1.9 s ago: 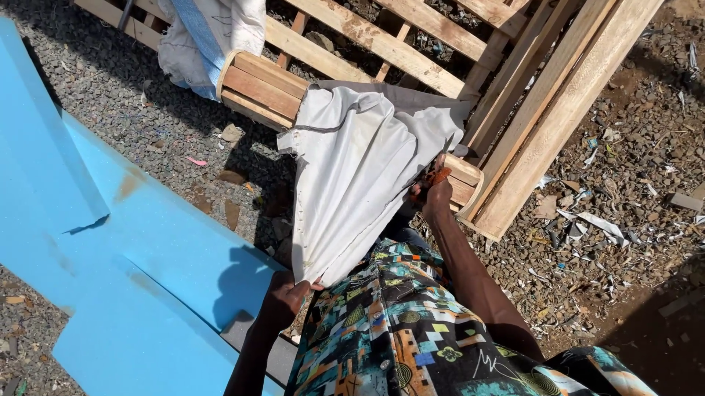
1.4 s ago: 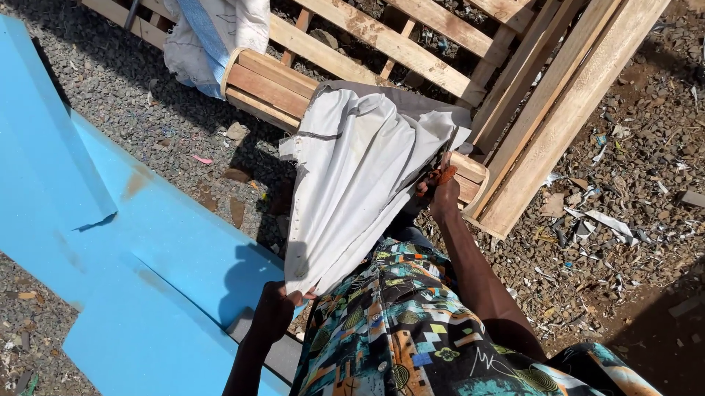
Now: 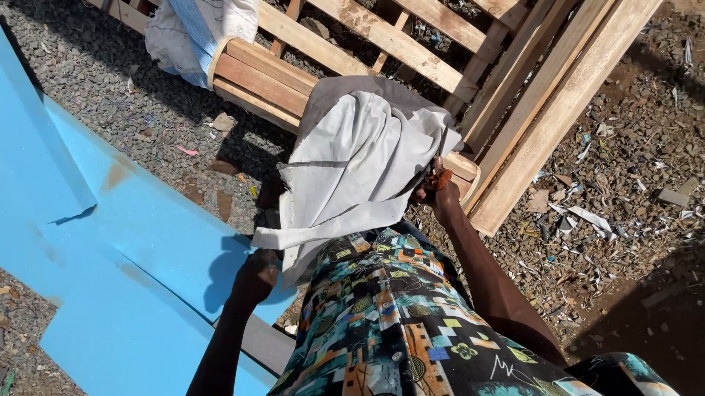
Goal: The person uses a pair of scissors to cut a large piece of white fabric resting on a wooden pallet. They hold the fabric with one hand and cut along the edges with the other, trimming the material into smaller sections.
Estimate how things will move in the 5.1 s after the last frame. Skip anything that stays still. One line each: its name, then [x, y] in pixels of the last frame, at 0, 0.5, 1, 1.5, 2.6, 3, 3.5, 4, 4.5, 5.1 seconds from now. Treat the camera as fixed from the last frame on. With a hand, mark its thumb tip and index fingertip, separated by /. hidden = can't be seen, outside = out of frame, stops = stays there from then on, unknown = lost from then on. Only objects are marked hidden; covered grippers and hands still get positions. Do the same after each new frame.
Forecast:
white and grey fabric: [361, 165] [379, 138] [328, 109] [322, 115] [333, 114] [332, 110] [327, 109] [329, 112] [332, 111] [343, 107]
orange-handled scissors: [437, 163] [428, 174] [418, 171] [410, 168] [419, 163] [415, 154] [410, 142] [408, 136] [419, 131] [422, 125]
left hand: [277, 265]/[271, 259] [348, 115]/[320, 96] [207, 104]/[193, 100] [396, 152]/[393, 145] [405, 158]/[400, 163] [401, 165]/[397, 167] [395, 165]/[393, 162] [395, 172]/[390, 174] [399, 169]/[394, 175] [398, 176]/[395, 181]
right hand: [436, 158]/[428, 182] [424, 161]/[417, 183] [416, 174]/[409, 197] [405, 171]/[400, 198] [408, 197]/[412, 197] [410, 167]/[411, 190] [407, 158]/[409, 182] [399, 159]/[406, 173] [412, 153]/[415, 164] [419, 138]/[418, 152]

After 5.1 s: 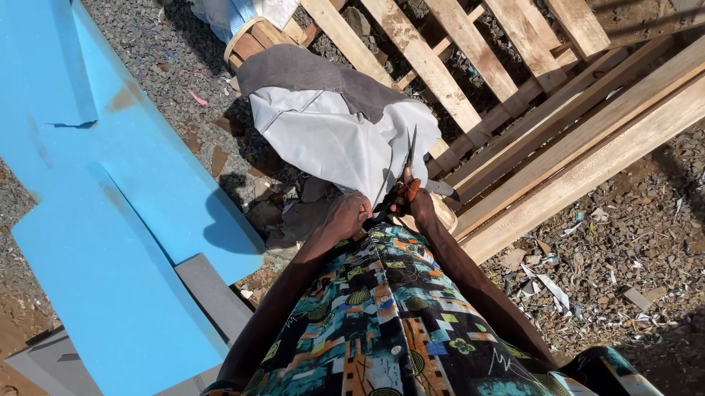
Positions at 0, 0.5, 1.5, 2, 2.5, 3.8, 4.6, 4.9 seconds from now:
orange-handled scissors: [409, 171] [416, 158] [427, 146] [434, 135] [454, 123] [517, 82] [453, 67] [476, 68]
left hand: [371, 209]/[367, 212] [367, 211]/[362, 213] [344, 222]/[341, 220] [334, 220]/[331, 220] [329, 222]/[327, 222] [338, 211]/[338, 212] [309, 113]/[308, 117] [290, 158]/[285, 153]
right hand: [401, 182]/[397, 193] [404, 176]/[395, 185] [420, 154]/[409, 168] [425, 148]/[415, 162] [445, 122]/[430, 152] [498, 85]/[484, 114] [417, 97]/[433, 93] [443, 102]/[449, 101]

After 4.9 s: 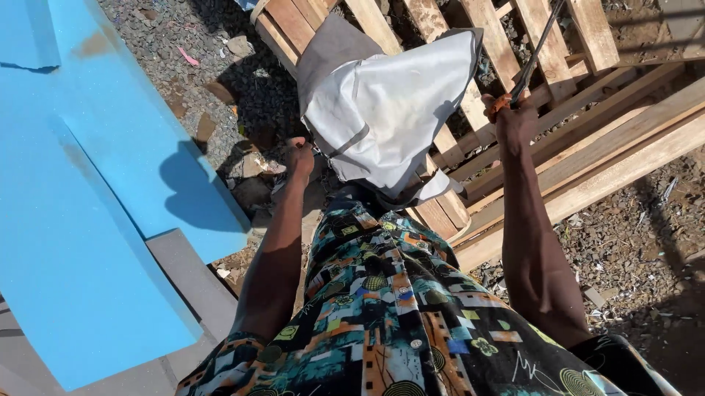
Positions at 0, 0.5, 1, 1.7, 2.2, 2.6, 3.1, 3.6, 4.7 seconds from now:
white and grey fabric: [380, 108] [379, 108] [405, 124] [391, 128] [374, 153] [376, 171] [372, 158] [376, 155] [371, 153]
orange-handled scissors: [525, 73] [423, 172] [498, 173] [492, 223] [440, 244] [421, 317] [392, 311] [380, 295] [387, 278]
left hand: [309, 142]/[302, 136] [367, 145]/[373, 141] [391, 80]/[355, 78] [301, 69]/[287, 73] [388, 223]/[372, 207] [391, 247]/[387, 239] [382, 251]/[381, 233] [382, 255]/[382, 244] [382, 250]/[377, 244]
right hand: [484, 103]/[490, 103] [400, 197]/[408, 197] [469, 167]/[473, 164] [459, 219]/[462, 237] [412, 252]/[417, 258] [407, 335]/[401, 340] [386, 331]/[371, 337] [367, 311]/[360, 331] [385, 296]/[372, 312]

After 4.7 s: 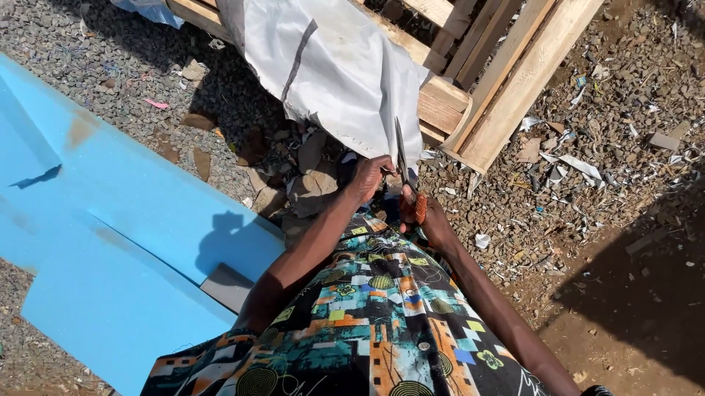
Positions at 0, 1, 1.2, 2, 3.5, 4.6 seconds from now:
white and grey fabric: [336, 72] [340, 78] [341, 78] [339, 80] [334, 81] [326, 94]
orange-handled scissors: [404, 176] [414, 176] [415, 174] [404, 173] [401, 152] [397, 129]
left hand: [394, 165]/[388, 165] [394, 160]/[382, 168] [396, 161]/[384, 167] [394, 162]/[379, 162] [380, 190]/[375, 194] [361, 204]/[355, 218]
right hand: [410, 193]/[407, 219] [419, 180]/[417, 207] [419, 174]/[410, 207] [417, 173]/[400, 208] [405, 159]/[401, 186] [402, 139]/[405, 166]

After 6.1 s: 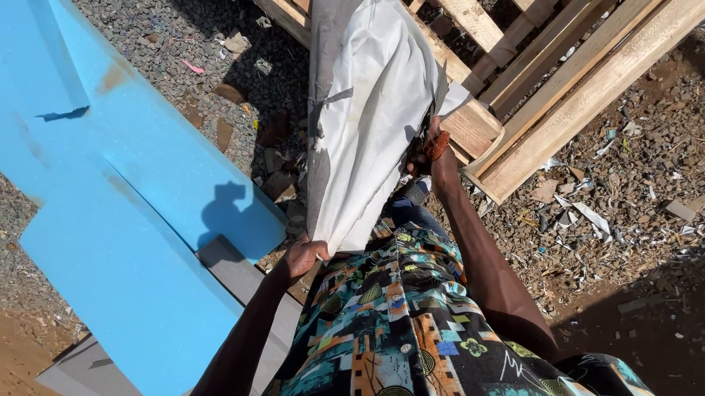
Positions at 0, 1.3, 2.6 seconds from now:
white and grey fabric: [369, 116] [384, 60] [348, 33]
orange-handled scissors: [434, 121] [442, 118] [415, 133]
left hand: [326, 253]/[318, 246] [330, 63]/[316, 46] [437, 54]/[429, 52]
right hand: [438, 122]/[427, 151] [436, 128]/[432, 148] [415, 156]/[415, 151]

